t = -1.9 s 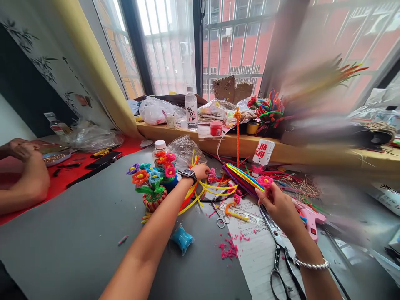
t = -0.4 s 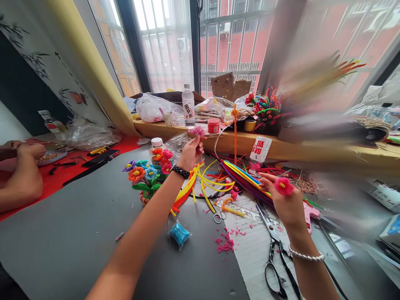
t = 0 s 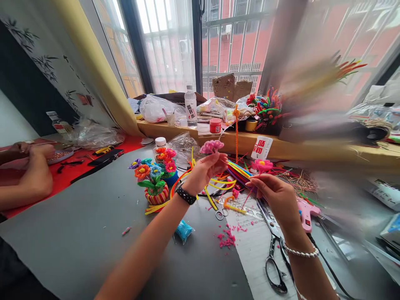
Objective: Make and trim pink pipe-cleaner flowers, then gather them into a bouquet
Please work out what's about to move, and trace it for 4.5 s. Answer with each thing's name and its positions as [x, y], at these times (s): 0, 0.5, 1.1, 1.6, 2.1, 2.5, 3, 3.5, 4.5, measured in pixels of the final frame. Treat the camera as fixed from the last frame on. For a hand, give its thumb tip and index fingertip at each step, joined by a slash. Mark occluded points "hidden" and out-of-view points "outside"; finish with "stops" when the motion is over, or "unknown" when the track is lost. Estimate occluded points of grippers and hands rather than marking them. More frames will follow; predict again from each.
bunch of pink pipe-cleaner flowers: [212, 148] [218, 173] [219, 178] [225, 174] [224, 174] [220, 178] [220, 180] [237, 172] [187, 143]
hot pink pipe-cleaner flower: [262, 166] [230, 174] [230, 178] [241, 174] [239, 174] [231, 177] [231, 181] [221, 170] [203, 148]
bundle of multicolored pipe cleaners: [248, 178] [248, 178] [248, 178] [248, 178] [248, 178] [248, 178] [248, 178] [248, 178] [257, 182]
left hand: [217, 155]/[224, 157] [228, 178]/[231, 181] [229, 184]/[235, 181] [224, 179]/[230, 180] [228, 182]/[231, 183] [229, 185]/[230, 186] [228, 185]/[231, 183] [242, 202]/[247, 202] [208, 170]/[209, 170]
right hand: [253, 180]/[250, 179] [236, 185]/[234, 185] [228, 189]/[226, 189] [236, 186]/[236, 188] [232, 187]/[231, 187] [227, 191]/[225, 189] [227, 189]/[226, 189] [237, 190]/[238, 191] [275, 198]/[275, 194]

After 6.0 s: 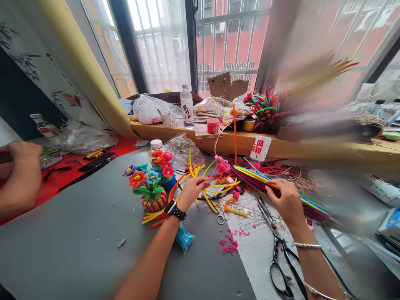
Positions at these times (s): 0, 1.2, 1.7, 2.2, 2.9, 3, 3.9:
bunch of pink pipe-cleaner flowers: [223, 165] [225, 161] [234, 186] [215, 175] [191, 165] [191, 161] [190, 148]
hot pink pipe-cleaner flower: hidden [256, 171] [251, 180] hidden hidden hidden hidden
hot pink pipe-cleaner flower: [236, 195] hidden hidden hidden hidden hidden [234, 207]
left hand: [209, 183]/[210, 187] [230, 190]/[233, 190] [236, 199]/[237, 200] [220, 185]/[221, 186] [211, 178]/[211, 178] [211, 177]/[211, 176] [206, 174]/[207, 170]
right hand: [268, 187]/[266, 185] [251, 180]/[252, 177] [246, 186]/[246, 180] [238, 189]/[238, 186] [226, 200]/[222, 202] [227, 199]/[223, 202] [229, 192]/[230, 188]

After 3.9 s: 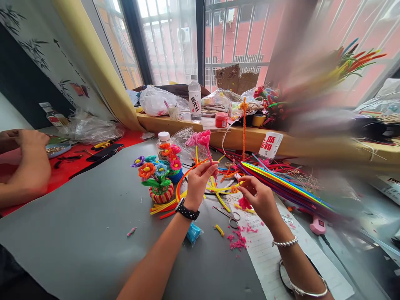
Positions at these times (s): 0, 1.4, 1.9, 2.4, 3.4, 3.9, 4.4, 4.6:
bunch of pink pipe-cleaner flowers: [200, 140] [195, 139] [205, 143] [220, 155] [210, 151] [207, 146] [187, 142] [184, 142]
hot pink pipe-cleaner flower: [244, 203] [257, 195] [261, 158] [269, 161] hidden hidden hidden hidden
bundle of multicolored pipe cleaners: [286, 187] [286, 187] [286, 187] [286, 187] [285, 187] [282, 163] [268, 155] [255, 158]
left hand: [216, 168]/[217, 164] [217, 166]/[217, 164] [221, 169]/[223, 168] [237, 181]/[239, 179] [224, 172]/[222, 174] [220, 169]/[221, 169] [210, 163]/[211, 160] [207, 162]/[209, 160]
right hand: [238, 187]/[239, 183] [247, 187]/[247, 189] [265, 176]/[257, 169] [255, 177]/[257, 174] [274, 185]/[271, 178] [290, 167]/[289, 161] [274, 159]/[272, 153] [254, 158]/[250, 153]

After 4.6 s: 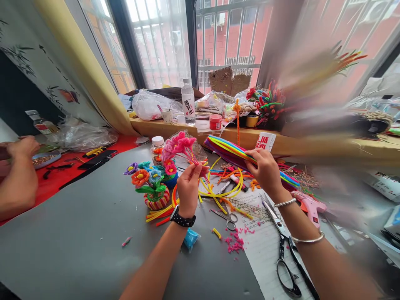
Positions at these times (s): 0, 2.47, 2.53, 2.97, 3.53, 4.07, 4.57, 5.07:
bunch of pink pipe-cleaner flowers: [178, 147] [149, 145] [152, 144] [138, 138] [156, 147] [172, 150] [199, 156] [232, 181]
hot pink pipe-cleaner flower: hidden hidden hidden hidden hidden hidden [264, 150] [248, 161]
bundle of multicolored pipe cleaners: [249, 160] hidden hidden hidden [300, 192] [313, 203] stops
left hand: [202, 166]/[204, 164] [179, 160]/[183, 156] [179, 160]/[183, 156] [170, 159]/[175, 156] [186, 162]/[187, 161] [193, 166]/[195, 164] [212, 174]/[215, 171] [226, 189]/[227, 198]

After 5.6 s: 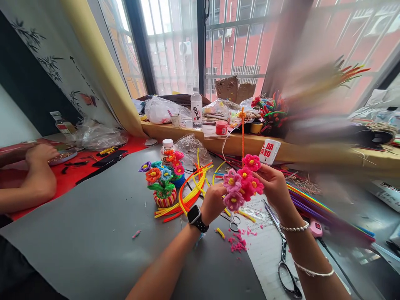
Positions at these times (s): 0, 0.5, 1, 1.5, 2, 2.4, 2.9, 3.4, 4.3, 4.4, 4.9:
bunch of pink pipe-cleaner flowers: [241, 185] [241, 182] [240, 182] [241, 183] [243, 175] [241, 180] [250, 192] [255, 193] [227, 166] [226, 165] [236, 166]
hot pink pipe-cleaner flower: [251, 163] [248, 162] [240, 166] [258, 153] [270, 158] [239, 164] [245, 162] [260, 160] hidden hidden hidden
left hand: [233, 192]/[232, 202] [231, 190]/[230, 201] [231, 189]/[229, 199] [231, 188]/[232, 196] [228, 186]/[229, 186] [227, 185]/[227, 185] [224, 185]/[226, 186] [235, 190]/[236, 191] [220, 179]/[222, 178] [217, 180]/[220, 178] [224, 181]/[226, 179]
right hand: [250, 173]/[247, 172] [246, 173]/[244, 172] [237, 182]/[235, 174] [251, 164]/[251, 163] [256, 168]/[255, 164] [236, 173]/[234, 168] [239, 170]/[237, 166] [250, 168]/[248, 164] [224, 183]/[223, 180] [218, 182]/[219, 179] [225, 177]/[224, 177]

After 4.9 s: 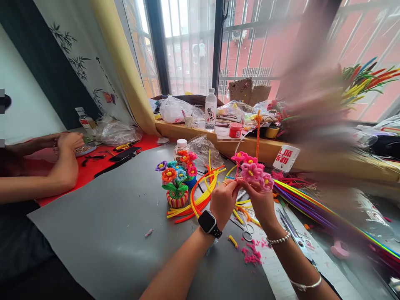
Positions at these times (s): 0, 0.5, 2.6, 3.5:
bunch of pink pipe-cleaner flowers: [252, 171] [286, 163] [249, 179] [253, 188]
left hand: [240, 185]/[241, 183] [227, 177]/[226, 173] unknown
right hand: [241, 181]/[239, 181] [259, 172]/[258, 171] [246, 185]/[250, 186] [258, 186]/[253, 181]

